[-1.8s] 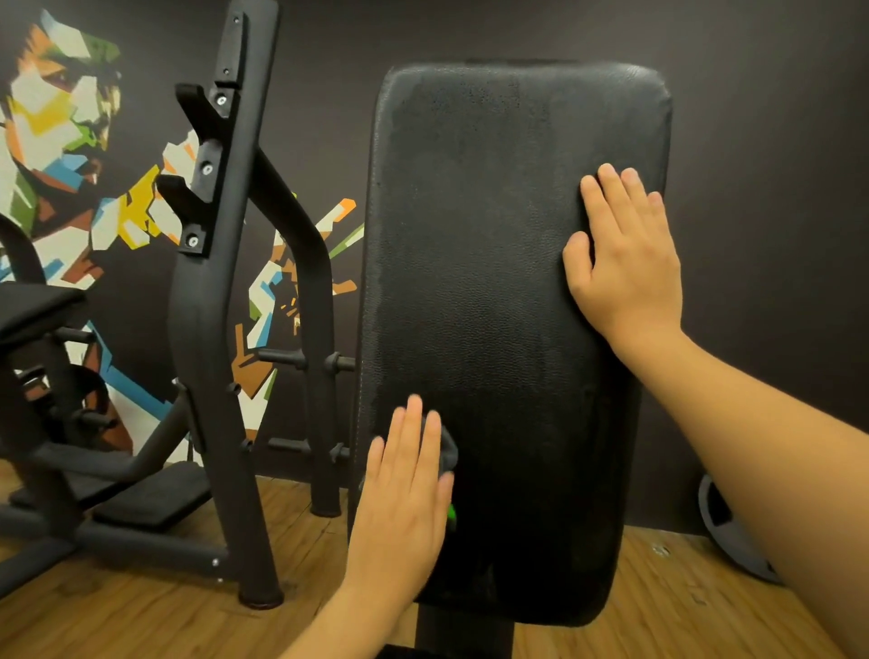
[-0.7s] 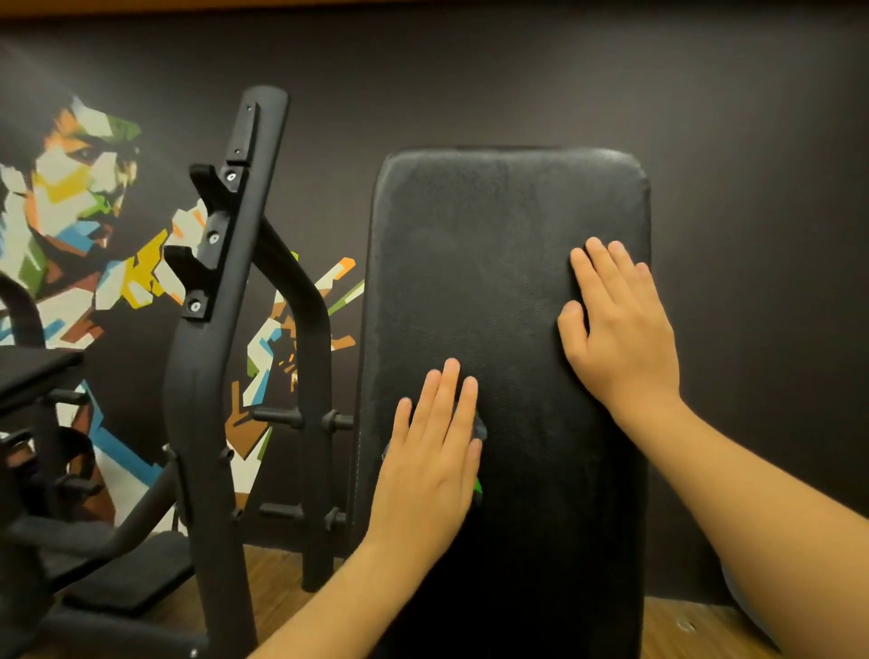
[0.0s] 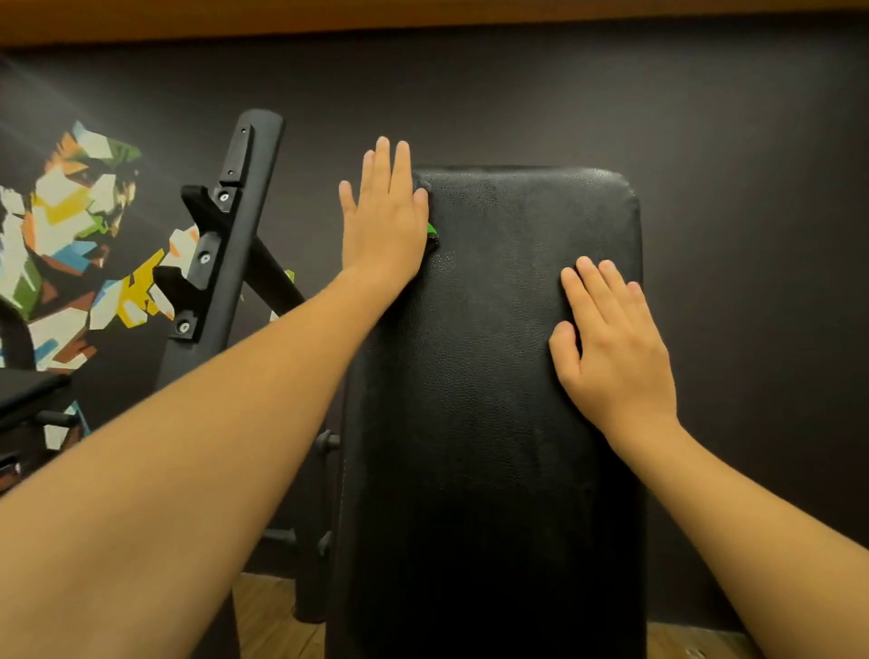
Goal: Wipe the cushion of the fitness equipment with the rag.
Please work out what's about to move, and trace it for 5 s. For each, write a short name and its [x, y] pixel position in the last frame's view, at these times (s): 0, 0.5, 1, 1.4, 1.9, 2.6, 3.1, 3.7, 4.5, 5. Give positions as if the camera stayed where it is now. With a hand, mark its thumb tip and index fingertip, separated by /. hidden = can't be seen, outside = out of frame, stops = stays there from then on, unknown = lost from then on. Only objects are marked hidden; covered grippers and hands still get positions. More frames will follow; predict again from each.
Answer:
dark grey rag with green trim: [411, 217] [394, 225] [385, 282] [383, 372] [385, 456] [381, 570] [378, 565] [399, 531] [171, 218] outside
left hand: [413, 193]/[393, 149] [391, 210]/[369, 166] [384, 271]/[362, 229] [383, 372]/[368, 322] [392, 464]/[377, 406] [389, 602]/[368, 526] [370, 591]/[371, 521] [393, 540]/[387, 471] [161, 227]/[188, 194] outside
right hand: [570, 319]/[579, 268] [571, 318]/[580, 267] [570, 317]/[579, 267] [571, 318]/[580, 266] [572, 318]/[580, 267] [572, 318]/[579, 268] [562, 335]/[574, 281] [458, 530]/[444, 464] [296, 233]/[292, 214] outside

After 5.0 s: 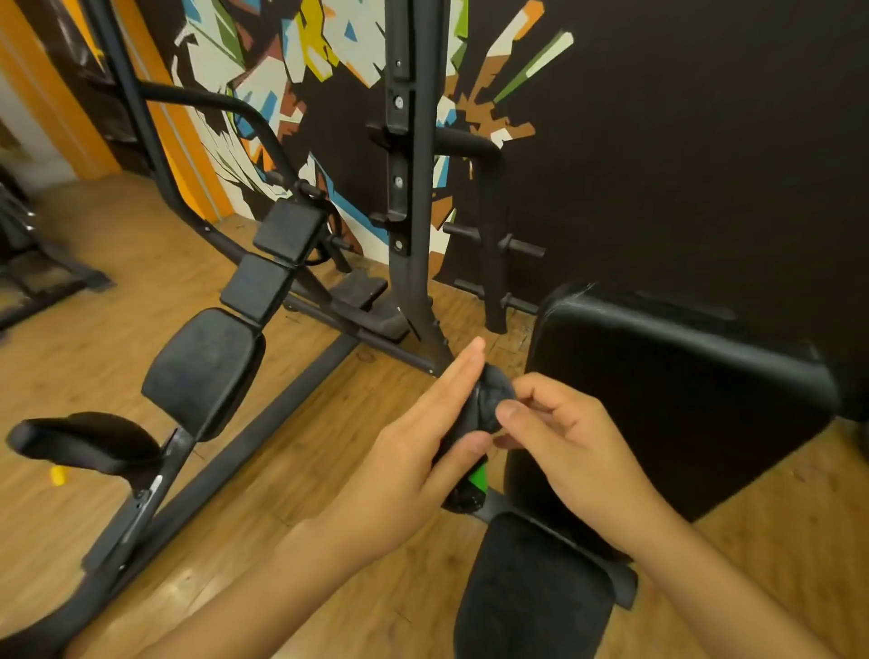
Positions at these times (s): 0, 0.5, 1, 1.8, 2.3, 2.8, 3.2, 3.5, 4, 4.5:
dark grey rag with green trim: [482, 421] [524, 412] [433, 432] outside outside outside outside outside outside outside
left hand: [484, 432]/[475, 344] [496, 440]/[474, 357] [407, 410]/[384, 313] outside outside outside outside outside outside outside
right hand: [499, 401]/[487, 414] [590, 347]/[551, 352] [444, 422]/[452, 333] outside outside outside outside outside outside outside

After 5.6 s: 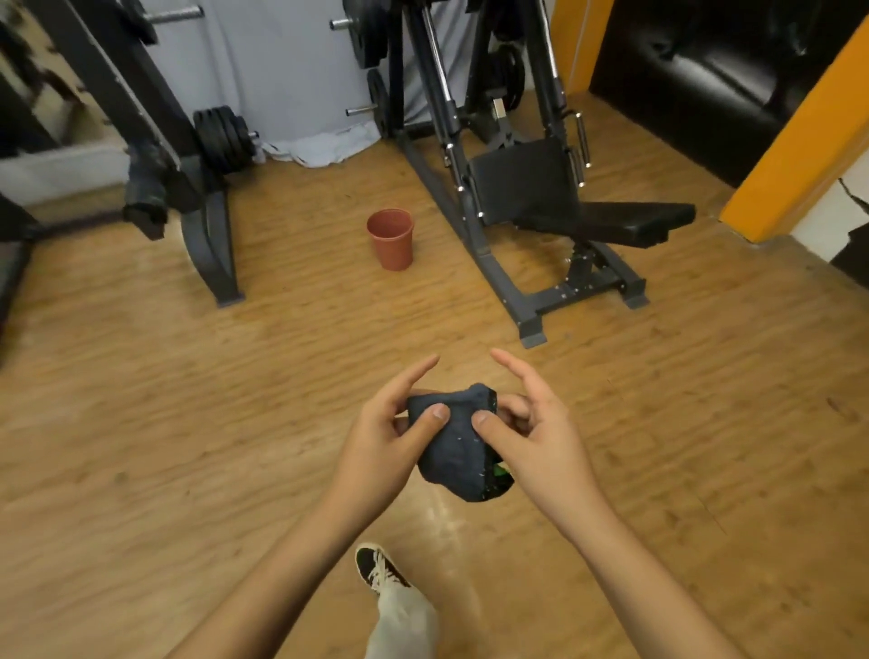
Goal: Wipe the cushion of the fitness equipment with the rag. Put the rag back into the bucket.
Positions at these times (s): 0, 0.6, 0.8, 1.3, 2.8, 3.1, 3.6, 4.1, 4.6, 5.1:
dark grey rag with green trim: [459, 443] [357, 166] [355, 133] [351, 143] [382, 237] stops
left hand: [441, 404]/[438, 352] [353, 153]/[355, 129] [351, 125]/[353, 107] [351, 132]/[354, 123] [382, 233]/[384, 232] [382, 238]/[383, 240] [381, 237]/[385, 237] [378, 241]/[384, 234] [380, 230]/[385, 227] [375, 239]/[381, 236]
right hand: [479, 414]/[489, 347] [369, 158]/[375, 126] [364, 127]/[367, 98] [359, 140]/[369, 126] [390, 236]/[399, 227] [382, 237]/[387, 233] [383, 242]/[387, 237] [384, 240]/[388, 234] [388, 235]/[389, 230] [380, 239]/[385, 236]

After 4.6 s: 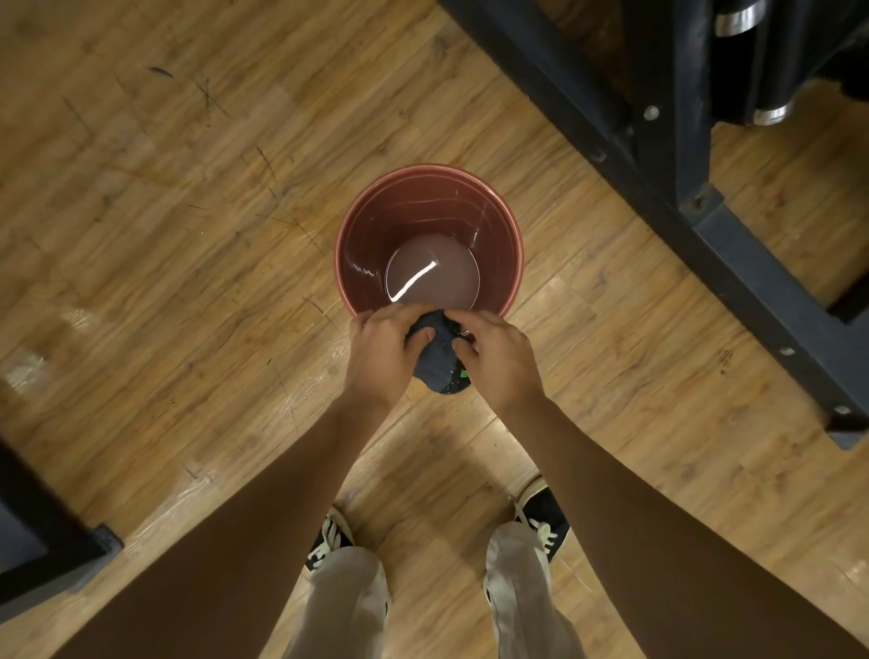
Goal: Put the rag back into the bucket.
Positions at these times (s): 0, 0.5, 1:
left hand: [422, 330]/[434, 306] [413, 358]/[420, 324] [396, 359]/[410, 302]
right hand: [461, 342]/[451, 310] [434, 360]/[436, 324] [443, 344]/[445, 299]

